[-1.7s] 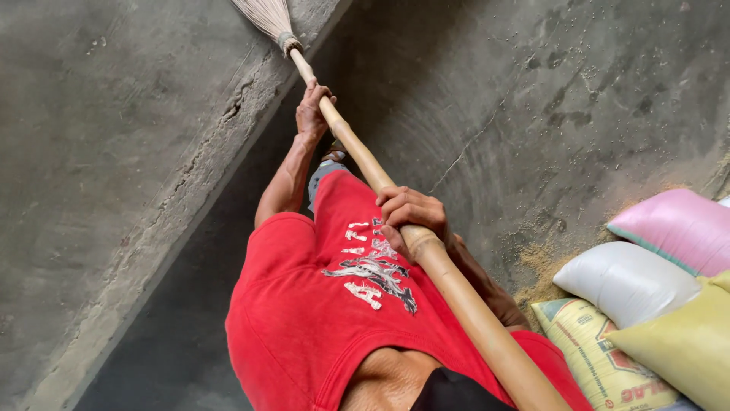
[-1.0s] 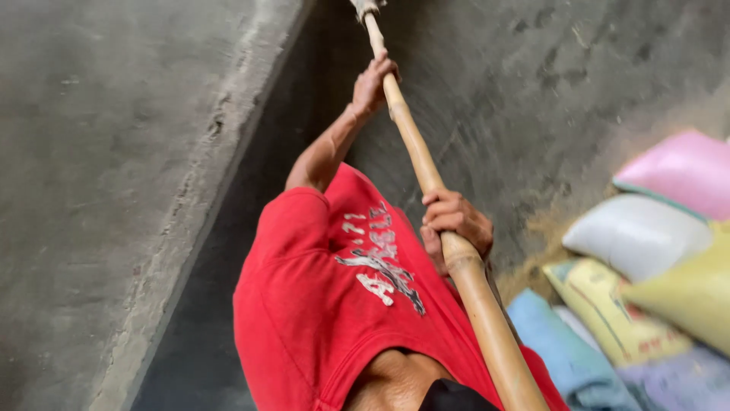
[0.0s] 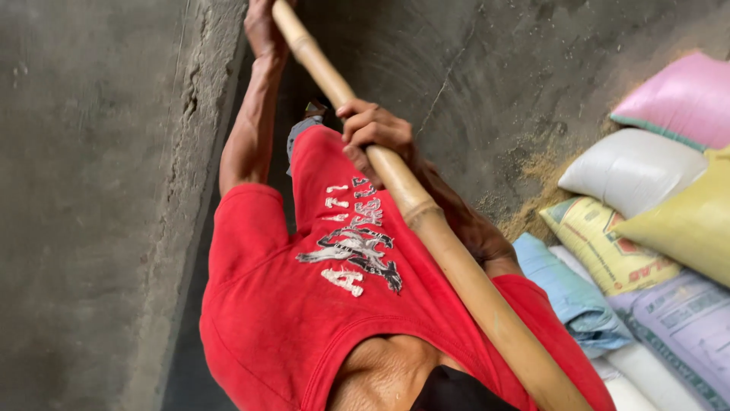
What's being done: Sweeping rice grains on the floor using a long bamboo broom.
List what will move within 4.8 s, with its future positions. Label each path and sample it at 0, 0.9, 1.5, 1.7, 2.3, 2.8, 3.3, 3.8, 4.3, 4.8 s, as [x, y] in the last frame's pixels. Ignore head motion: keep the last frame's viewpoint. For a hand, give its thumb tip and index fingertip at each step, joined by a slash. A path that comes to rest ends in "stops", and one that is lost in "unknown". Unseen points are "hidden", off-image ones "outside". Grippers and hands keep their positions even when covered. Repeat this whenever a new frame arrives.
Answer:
long bamboo broom: [351, 108] [374, 32] [393, 28] [380, 23] [316, 21] outside outside outside outside outside
right hand: [347, 141]/[355, 140] [351, 9]/[358, 8] [369, 2]/[376, 1] [354, 8]/[362, 7] [295, 33]/[306, 34] outside outside outside outside outside

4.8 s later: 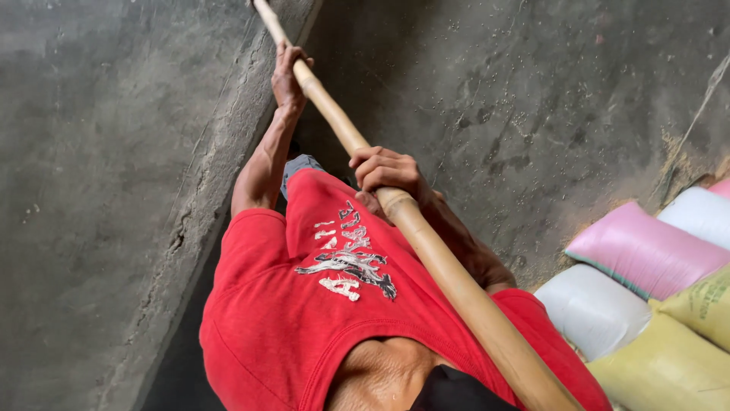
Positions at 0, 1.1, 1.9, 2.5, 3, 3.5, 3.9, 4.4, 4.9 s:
long bamboo broom: [352, 142] [390, 97] [356, 92] [330, 205] [327, 318] [364, 339] [392, 386] [386, 369] [323, 272]
left hand: [308, 59]/[303, 54] [388, 40]/[388, 29] [364, 38]/[365, 25] [335, 127]/[333, 119] [321, 223]/[319, 215] [376, 256]/[376, 248] [420, 316]/[424, 310] [413, 282]/[416, 275] [321, 206]/[321, 193]
right hand: [356, 187]/[369, 185] [369, 83]/[380, 86] [323, 54]/[336, 57] [297, 219]/[314, 223] [324, 378]/[334, 380] [358, 388]/[362, 394] outside outside [329, 326]/[335, 330]

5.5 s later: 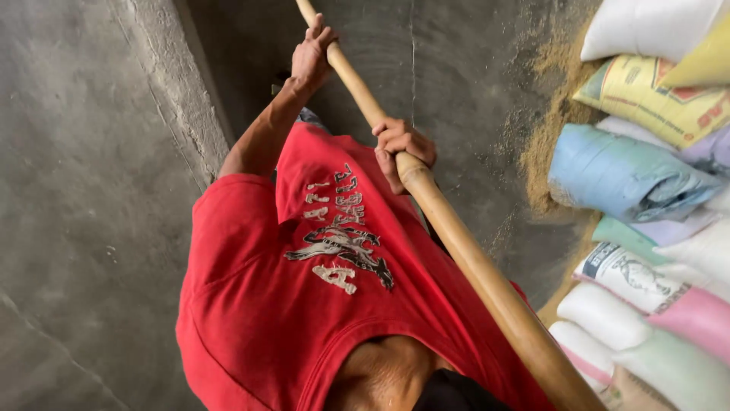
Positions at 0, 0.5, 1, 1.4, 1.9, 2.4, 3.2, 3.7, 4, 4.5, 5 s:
long bamboo broom: [375, 118] [426, 128] [407, 109] [312, 80] [342, 53] [425, 66] [388, 30] [327, 2] outside [458, 23] [517, 17]
left hand: [338, 54]/[339, 39] [426, 68]/[433, 58] [407, 24]/[411, 7] outside outside outside outside outside outside outside outside
right hand: [382, 147]/[389, 151] [429, 131]/[432, 138] [392, 146]/[415, 135] [312, 112]/[320, 114] [345, 54]/[352, 58] [446, 40]/[445, 47] [383, 27]/[386, 26] [325, 4]/[326, 8] outside outside outside

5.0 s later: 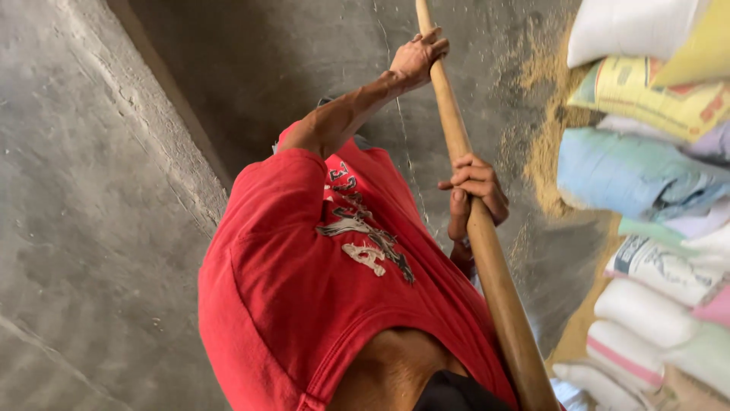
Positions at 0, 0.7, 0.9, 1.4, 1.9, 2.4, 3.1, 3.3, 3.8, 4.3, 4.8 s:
long bamboo broom: [457, 144] [301, 99] [276, 84] [289, 32] [375, 54] [409, 73] [243, 1] outside outside outside outside
left hand: [438, 62]/[443, 49] [243, 32]/[234, 24] [227, 32]/[219, 27] outside outside outside outside outside outside outside outside
right hand: [459, 183]/[458, 179] [306, 130]/[312, 130] [271, 103]/[278, 106] [260, 32]/[267, 35] [361, 40]/[364, 44] [401, 64]/[403, 70] [203, 11]/[204, 12] outside/[150, 4] outside outside outside

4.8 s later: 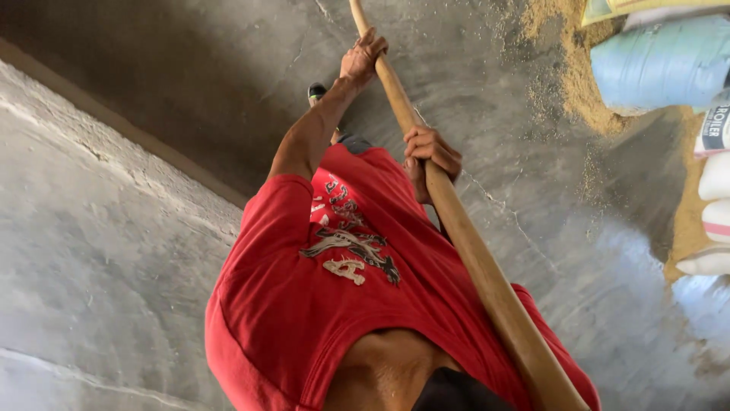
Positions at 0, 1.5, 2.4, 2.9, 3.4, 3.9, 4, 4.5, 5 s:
long bamboo broom: [408, 122] [216, 121] [336, 47] [339, 9] outside [98, 32] [108, 38] [111, 3] outside
left hand: [382, 55]/[383, 49] [166, 74]/[160, 72] outside outside outside [63, 18]/[47, 12] [73, 18]/[55, 13] outside outside
right hand: [410, 152]/[412, 155] [198, 160]/[194, 158] [303, 43]/[311, 48] [296, 7]/[302, 9] outside [42, 26]/[44, 22] [50, 26]/[53, 22] outside outside

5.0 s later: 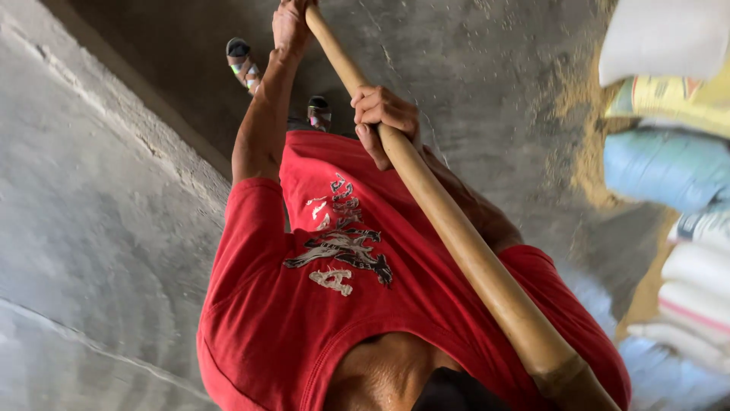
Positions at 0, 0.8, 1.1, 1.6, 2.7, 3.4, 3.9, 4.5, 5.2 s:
long bamboo broom: [358, 87] [418, 108] [365, 78] [213, 49] outside outside outside outside outside
left hand: [315, 6]/outside outside outside [156, 7]/outside outside outside outside outside outside
right hand: [359, 121]/[363, 124] [426, 148]/[432, 152] [368, 130]/[374, 133] [204, 83]/[205, 73] outside outside outside outside outside

